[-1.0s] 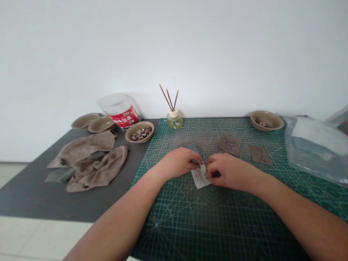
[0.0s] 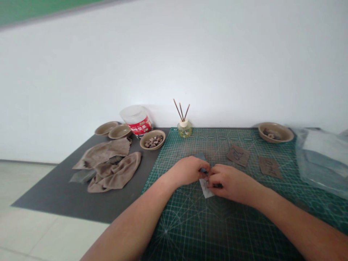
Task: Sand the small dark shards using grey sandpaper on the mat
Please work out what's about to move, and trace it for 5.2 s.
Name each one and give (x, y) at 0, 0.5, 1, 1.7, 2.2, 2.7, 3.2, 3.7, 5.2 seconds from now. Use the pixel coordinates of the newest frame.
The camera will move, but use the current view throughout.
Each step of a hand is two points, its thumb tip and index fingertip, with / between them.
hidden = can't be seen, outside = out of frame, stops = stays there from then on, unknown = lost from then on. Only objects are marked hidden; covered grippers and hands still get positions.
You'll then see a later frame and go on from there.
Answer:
grey sandpaper piece with white backing: (207, 187) (207, 187) (208, 185) (206, 183) (205, 188) (184, 162) stops
small dark shard: hidden hidden (220, 169) hidden hidden hidden hidden (207, 167) (155, 172)
left hand: (205, 177)/(210, 176) (205, 176)/(210, 174) (205, 178)/(212, 174) (207, 178)/(215, 174) (206, 178)/(209, 182) (178, 166)/(179, 163) (201, 177)/(198, 162) (210, 175)/(213, 170) (159, 175)/(161, 168)
right hand: (214, 189)/(216, 192) (218, 190)/(219, 192) (222, 172)/(220, 169) (237, 187)/(225, 177) (237, 186)/(226, 176) (237, 185)/(226, 177) (223, 177)/(216, 167) (213, 169)/(213, 158) (173, 105)/(180, 108)

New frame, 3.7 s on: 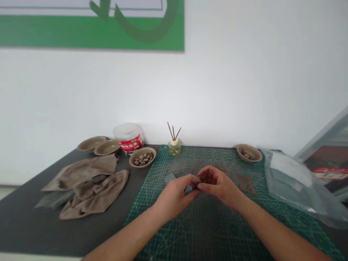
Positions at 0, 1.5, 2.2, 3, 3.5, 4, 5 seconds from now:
bundle of reed sticks: (174, 133) (172, 132) (191, 121) (231, 173) (225, 175) (226, 155) (191, 133)
small dark shard: (195, 186) (146, 191) (149, 177) (176, 194) (184, 196) (179, 194) (175, 205)
left hand: (198, 193)/(200, 188) (151, 194)/(152, 187) (149, 180)/(151, 176) (178, 200)/(173, 191) (185, 203)/(179, 194) (180, 201)/(176, 196) (172, 211)/(174, 206)
right hand: (200, 187)/(201, 177) (167, 127)/(173, 130) (191, 114)/(192, 119) (241, 165)/(232, 164) (235, 165)/(228, 166) (232, 144)/(226, 148) (191, 125)/(191, 131)

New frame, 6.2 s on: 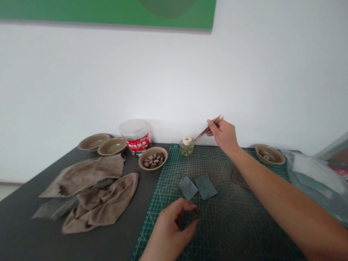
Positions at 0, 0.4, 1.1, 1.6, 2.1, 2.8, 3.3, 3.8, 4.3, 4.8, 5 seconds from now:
bundle of reed sticks: (208, 128) (206, 127) (203, 125) (200, 126) (205, 126) (206, 125) (208, 125) (205, 126) stops
right hand: (209, 121)/(208, 127) (209, 119)/(207, 124) (203, 118)/(203, 124) (199, 119)/(200, 126) (206, 118)/(205, 124) (208, 116)/(206, 122) (210, 115)/(209, 122) (207, 116)/(206, 123) (207, 115)/(206, 122) (204, 116)/(203, 123) (204, 115)/(204, 122)

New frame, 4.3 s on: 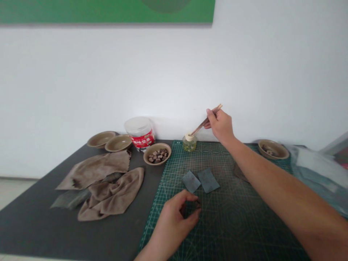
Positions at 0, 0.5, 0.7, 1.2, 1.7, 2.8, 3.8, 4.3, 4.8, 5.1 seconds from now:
bundle of reed sticks: (206, 120) (204, 121) (205, 120) (195, 119) (193, 128) stops
small dark shard: (198, 204) (198, 204) (198, 204) (198, 204) (198, 205) (255, 216) hidden hidden hidden hidden
left hand: (196, 211)/(198, 204) (196, 211)/(198, 205) (196, 211)/(198, 205) (197, 211)/(199, 205) (196, 211)/(198, 205) (256, 225)/(250, 214) (222, 226)/(229, 221) (224, 230)/(224, 223) (212, 237)/(216, 229) (208, 242)/(214, 232)
right hand: (208, 110)/(208, 117) (206, 111)/(205, 119) (206, 111)/(206, 118) (190, 115)/(194, 117) (189, 127)/(192, 129) (262, 227)/(256, 215) (267, 150)/(271, 148) (266, 151)/(275, 148) (263, 143)/(273, 143) (186, 165)/(187, 162)

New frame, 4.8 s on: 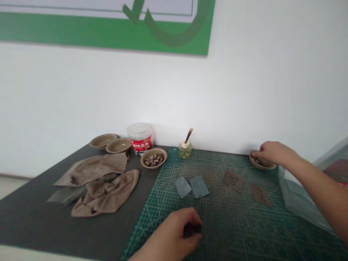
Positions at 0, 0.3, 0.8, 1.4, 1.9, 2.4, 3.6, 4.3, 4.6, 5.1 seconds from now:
small dark shard: hidden hidden hidden hidden hidden hidden (225, 219) (241, 219) hidden hidden
left hand: (196, 239)/(202, 232) (192, 244)/(199, 235) (192, 240)/(194, 227) (193, 239)/(195, 229) (192, 240)/(197, 229) (193, 241)/(199, 228) (222, 226)/(228, 223) (239, 225)/(247, 223) (232, 227)/(245, 222) (186, 197)/(182, 199)
right hand: (253, 154)/(262, 155) (179, 168)/(179, 166) (146, 164)/(150, 159) (145, 169)/(148, 165) (141, 169)/(142, 167) (141, 164)/(144, 163) (232, 191)/(229, 176) (229, 186)/(229, 172) (227, 193)/(224, 176) (228, 193)/(225, 178)

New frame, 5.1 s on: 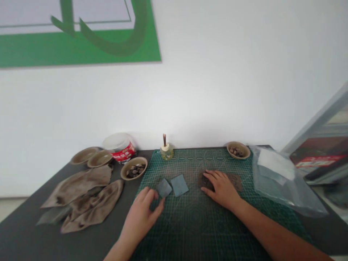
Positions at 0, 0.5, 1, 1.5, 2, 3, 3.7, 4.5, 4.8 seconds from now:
small dark shard: hidden hidden hidden hidden (197, 178) (191, 178) (194, 181) (193, 185) (193, 197)
brown sandpaper square: (235, 181) (235, 181) (235, 181) (235, 181) (234, 181) (211, 171) (203, 179) (202, 184) (202, 195)
left hand: (162, 203)/(159, 205) (162, 194)/(161, 187) (165, 190)/(163, 183) (173, 184)/(178, 179) (197, 182)/(194, 180) (192, 181)/(191, 179) (196, 184)/(195, 183) (195, 189)/(192, 188) (196, 205)/(196, 196)
right hand: (204, 190)/(203, 176) (185, 206)/(183, 185) (182, 189)/(182, 180) (223, 183)/(223, 174) (229, 186)/(232, 176) (204, 172)/(210, 166) (198, 182)/(196, 178) (197, 187)/(193, 185) (197, 201)/(194, 200)

